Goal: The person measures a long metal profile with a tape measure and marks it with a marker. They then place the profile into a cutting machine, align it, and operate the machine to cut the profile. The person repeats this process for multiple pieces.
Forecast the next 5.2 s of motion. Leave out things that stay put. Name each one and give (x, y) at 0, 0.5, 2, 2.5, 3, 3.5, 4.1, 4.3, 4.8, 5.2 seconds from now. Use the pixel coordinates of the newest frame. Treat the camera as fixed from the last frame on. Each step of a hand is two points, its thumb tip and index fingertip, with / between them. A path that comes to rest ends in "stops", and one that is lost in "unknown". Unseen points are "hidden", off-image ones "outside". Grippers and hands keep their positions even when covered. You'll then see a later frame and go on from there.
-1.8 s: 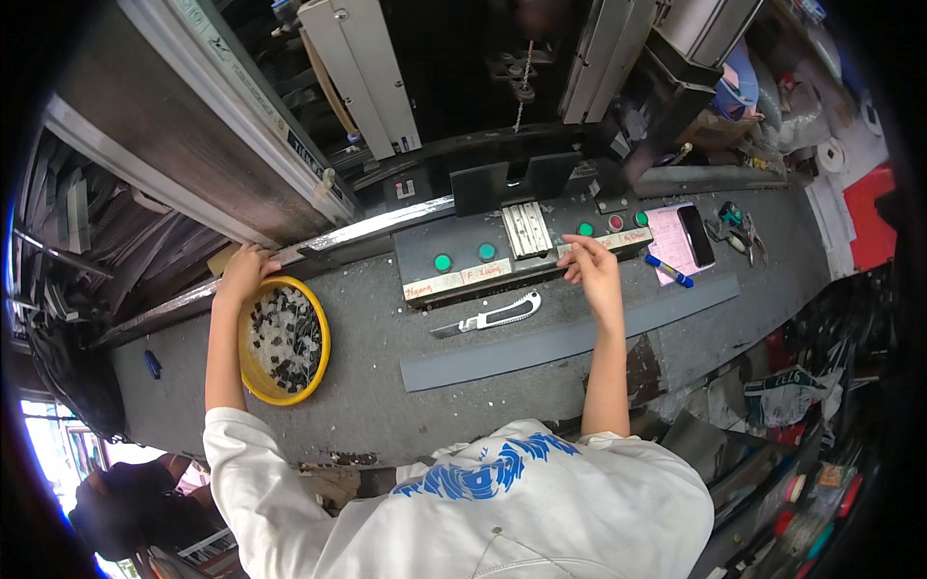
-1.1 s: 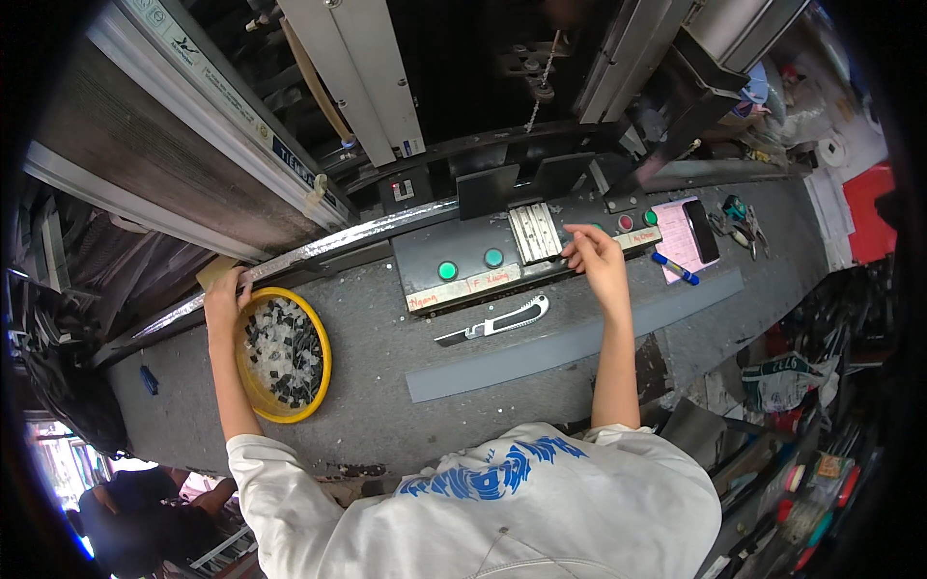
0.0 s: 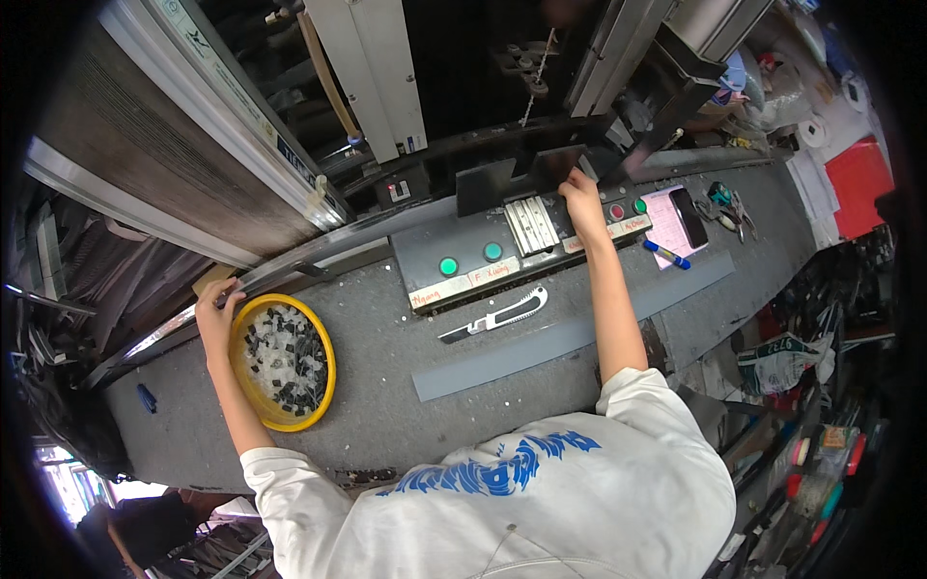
long gray metal profile: (330, 243) (311, 246) (301, 234) stops
left hand: (239, 296)/(232, 282) (239, 288)/(232, 277) (251, 258)/(217, 273) (254, 257)/(217, 256) (254, 258)/(215, 267) (255, 258)/(217, 265) (254, 255)/(219, 256) stops
right hand: (559, 188)/(550, 174) (456, 293)/(454, 265) (631, 212)/(639, 196) (591, 233)/(593, 212) (582, 237)/(589, 216) (582, 242)/(592, 216) stops

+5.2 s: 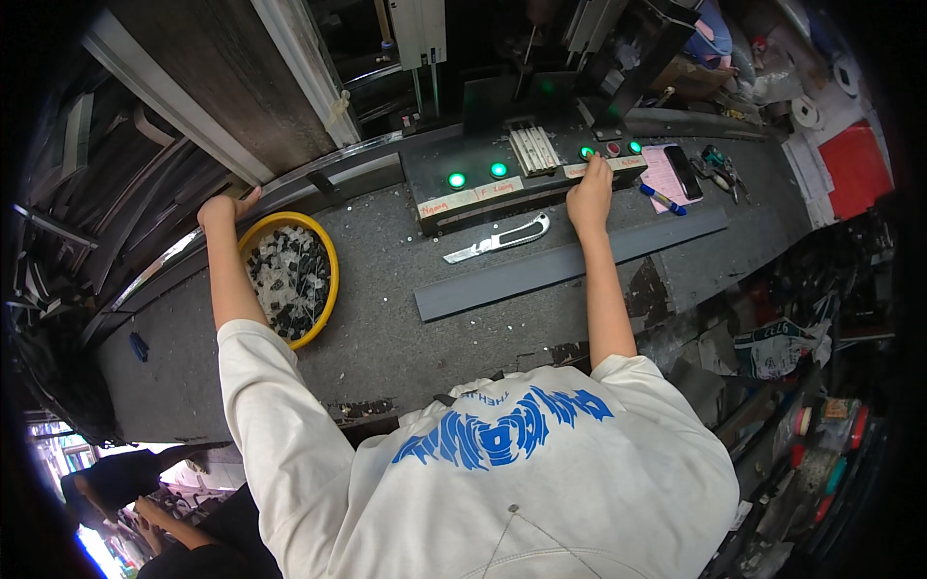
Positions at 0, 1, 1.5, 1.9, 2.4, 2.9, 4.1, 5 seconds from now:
long gray metal profile: (310, 166) (311, 167) (311, 167) (311, 168) (311, 169) (311, 168) (308, 169) (306, 186)
left hand: (263, 191)/(225, 194) (263, 190)/(225, 197) (263, 190)/(228, 199) (260, 191)/(228, 197) (506, 289)/(500, 276) (275, 200)/(250, 192) (261, 193)/(224, 202) (182, 263)/(171, 248)
right hand: (583, 181)/(595, 154) (582, 182)/(595, 155) (582, 182)/(594, 155) (584, 181)/(594, 155) (585, 181)/(594, 155) (591, 179)/(591, 152) (541, 179)/(546, 149) (472, 216)/(466, 184)

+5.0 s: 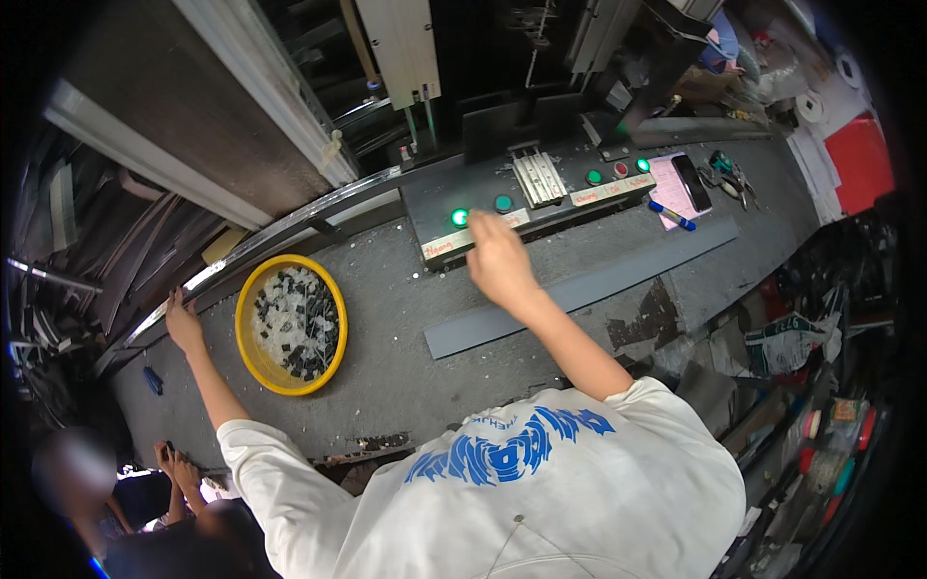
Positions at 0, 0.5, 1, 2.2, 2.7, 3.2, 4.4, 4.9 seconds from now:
long gray metal profile: (307, 214) (302, 218) (359, 191) (359, 184) (358, 180) (365, 179) (352, 185) (352, 184)
left hand: (189, 300)/(176, 286) (181, 286)/(180, 290) (295, 231)/(295, 215) (248, 250)/(246, 236) (233, 233)/(232, 237) (236, 230)/(236, 243) (242, 229)/(241, 242) (243, 230)/(243, 243)
right hand: (478, 250)/(470, 217) (464, 257)/(462, 216) (463, 257)/(460, 215) (459, 255)/(457, 215) (461, 254)/(458, 213) (461, 252)/(458, 213) (503, 226)/(499, 193) (531, 210)/(524, 191)

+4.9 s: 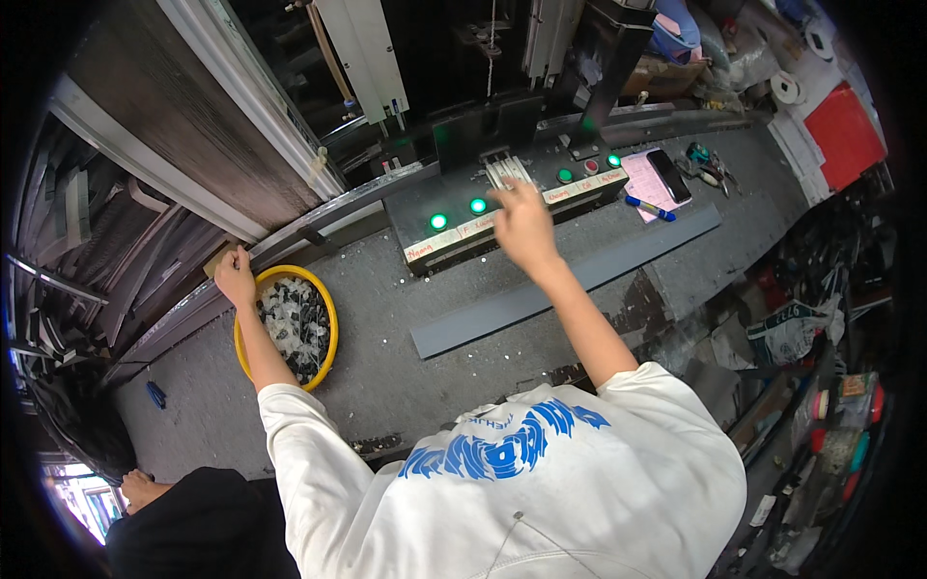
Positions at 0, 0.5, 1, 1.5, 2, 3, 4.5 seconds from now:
right hand: (506, 212)/(499, 194) (558, 196)/(566, 174) (562, 201)/(568, 176) stops

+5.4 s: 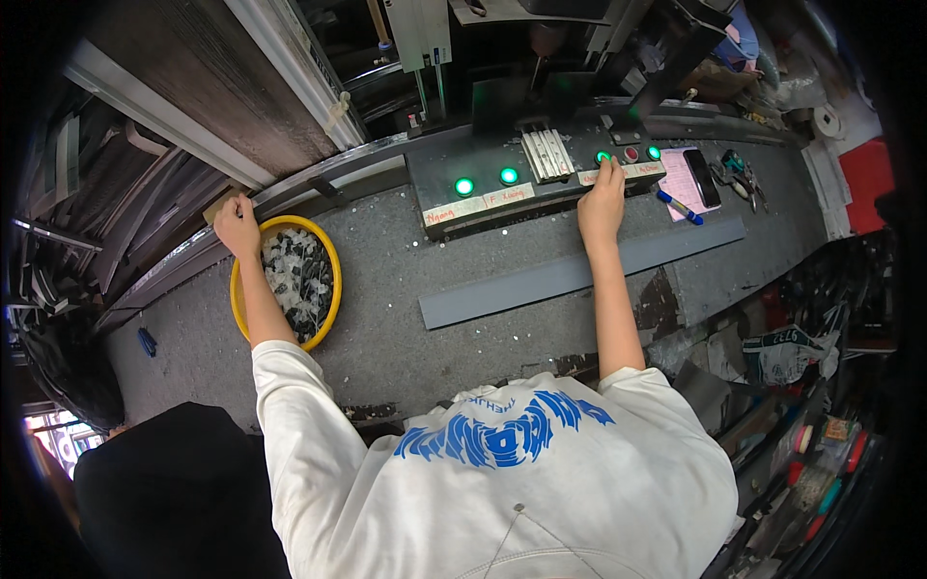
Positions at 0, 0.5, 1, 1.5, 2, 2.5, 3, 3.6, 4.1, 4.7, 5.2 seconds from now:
long gray metal profile: (355, 155) (354, 155) (355, 151) (359, 153) (355, 154) (356, 156) (353, 157) (385, 148) (389, 146) (395, 148) (398, 149)
left hand: (244, 194)/(247, 206) (245, 193)/(244, 204) (245, 192)/(246, 204) (243, 193)/(243, 203) (190, 236)/(182, 229) (182, 252)/(177, 243) (187, 242)/(183, 247) (251, 193)/(245, 214) (256, 208)/(252, 193) (228, 235)/(219, 215) (249, 231)/(243, 201)
right hand: (597, 187)/(605, 158) (586, 183)/(601, 151) (508, 206)/(511, 171) (505, 205)/(509, 174) (503, 206)/(509, 176) (477, 211)/(479, 182) (472, 219)/(467, 189) (469, 213)/(465, 190) (512, 195)/(504, 175) (640, 118)/(636, 98) (652, 120)/(648, 109)

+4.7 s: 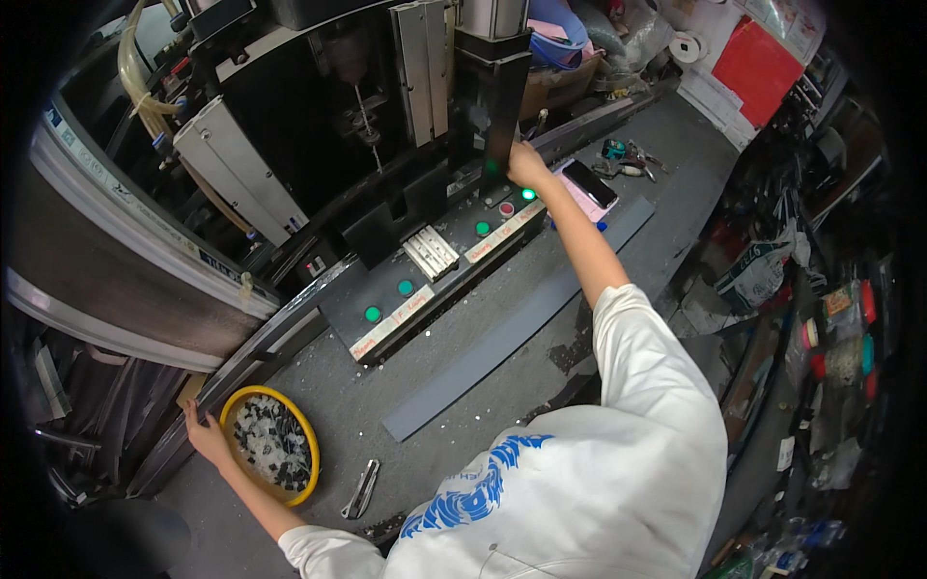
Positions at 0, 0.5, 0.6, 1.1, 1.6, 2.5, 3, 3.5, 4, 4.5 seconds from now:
left hand: (205, 414)/(190, 399) (221, 407)/(205, 383) (226, 403)/(211, 379) (217, 392)/(210, 377) (228, 378)/(222, 366) (237, 369)/(229, 357) stops
right hand: (508, 163)/(497, 147) (521, 158)/(513, 150) (527, 157)/(516, 147) (558, 185)/(557, 171) (447, 288)/(440, 276) (410, 301)/(409, 275) (380, 338)/(376, 308) (402, 318)/(398, 288) (413, 300)/(410, 281) (475, 243)/(479, 217)

